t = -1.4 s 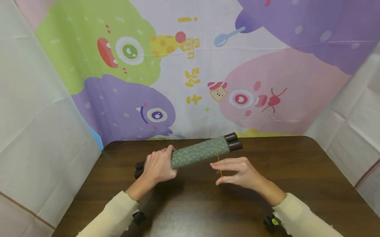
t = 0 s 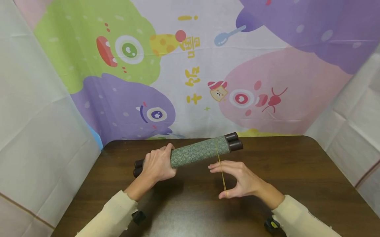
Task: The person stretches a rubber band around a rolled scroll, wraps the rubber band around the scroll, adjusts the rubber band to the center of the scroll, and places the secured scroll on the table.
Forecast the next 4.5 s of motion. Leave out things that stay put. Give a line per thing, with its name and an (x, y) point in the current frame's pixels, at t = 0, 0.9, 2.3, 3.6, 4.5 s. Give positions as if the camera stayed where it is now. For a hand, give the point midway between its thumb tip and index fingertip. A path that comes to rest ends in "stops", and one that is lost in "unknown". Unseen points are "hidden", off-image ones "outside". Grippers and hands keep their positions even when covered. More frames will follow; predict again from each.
yellow rubber band: (221, 169) (220, 173) (225, 168) (224, 152) (227, 153)
right hand: (211, 181) (211, 187) (219, 181) (224, 169) (228, 160)

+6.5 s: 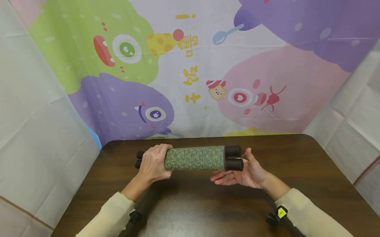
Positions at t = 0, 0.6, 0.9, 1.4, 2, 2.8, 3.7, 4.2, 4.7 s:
green patterned rolled scroll: (185, 159) (183, 161) (182, 162) (181, 164) (181, 165) (178, 162) stops
yellow rubber band: (220, 165) (216, 167) (216, 169) (216, 175) (217, 178) (216, 172) (215, 166) (231, 170) (230, 169)
left hand: (171, 155) (169, 155) (168, 155) (167, 155) (166, 154) (164, 152) stops
right hand: (226, 158) (226, 155) (223, 156) (223, 162) (222, 168) (220, 163) (219, 158) (219, 154) (218, 155)

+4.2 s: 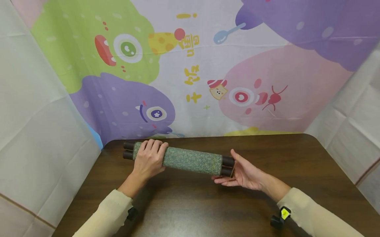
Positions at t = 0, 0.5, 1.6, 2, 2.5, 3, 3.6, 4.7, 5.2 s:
green patterned rolled scroll: (178, 159) (179, 160) (180, 162) (180, 162) (182, 163) (182, 163) (181, 162) (182, 158) (185, 159)
yellow rubber band: (232, 170) (231, 169) (230, 172) (230, 172) (229, 172) (227, 170) (226, 167) (225, 156) (229, 157)
left hand: (163, 147) (164, 149) (165, 151) (165, 151) (166, 152) (167, 153) (166, 153) (168, 155) (171, 156)
right hand: (220, 154) (219, 155) (216, 159) (216, 160) (218, 160) (220, 159) (231, 153) (223, 152) (227, 148)

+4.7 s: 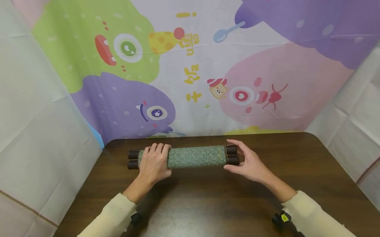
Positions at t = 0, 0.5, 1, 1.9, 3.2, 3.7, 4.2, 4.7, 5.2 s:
green patterned rolled scroll: (183, 157) (186, 158) (194, 156) (189, 153) (194, 156) (195, 156) (193, 154) stops
yellow rubber band: (226, 155) (229, 156) (238, 153) (231, 145) (236, 152) (237, 151) (235, 148) stops
right hand: (223, 151) (227, 147) (234, 144) (239, 139) (234, 151) (234, 152) (233, 154) (232, 155) (229, 155)

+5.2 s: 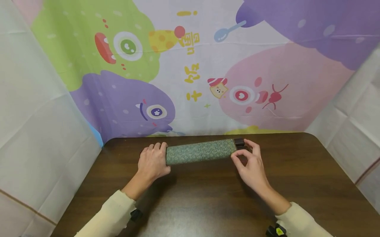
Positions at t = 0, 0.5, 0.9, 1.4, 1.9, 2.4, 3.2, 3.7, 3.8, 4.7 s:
yellow rubber band: (234, 147) (232, 146) (231, 145) (232, 143) (238, 151) (239, 150) (239, 148) (241, 144) (241, 144) (241, 148)
right hand: (229, 155) (229, 155) (233, 151) (242, 145) (235, 149) (236, 151) (237, 153) (240, 151) (241, 152) (241, 155)

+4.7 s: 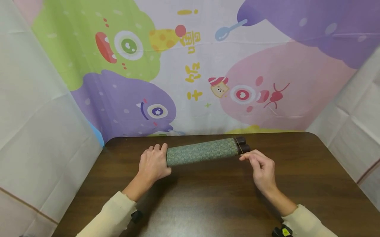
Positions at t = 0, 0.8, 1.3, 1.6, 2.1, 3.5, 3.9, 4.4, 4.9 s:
yellow rubber band: (240, 148) (238, 147) (234, 149) (233, 147) (233, 153) (231, 142) (236, 146) (237, 147) (239, 150)
right hand: (241, 155) (234, 156) (234, 157) (236, 155) (237, 151) (241, 144) (238, 151) (235, 150) (235, 151)

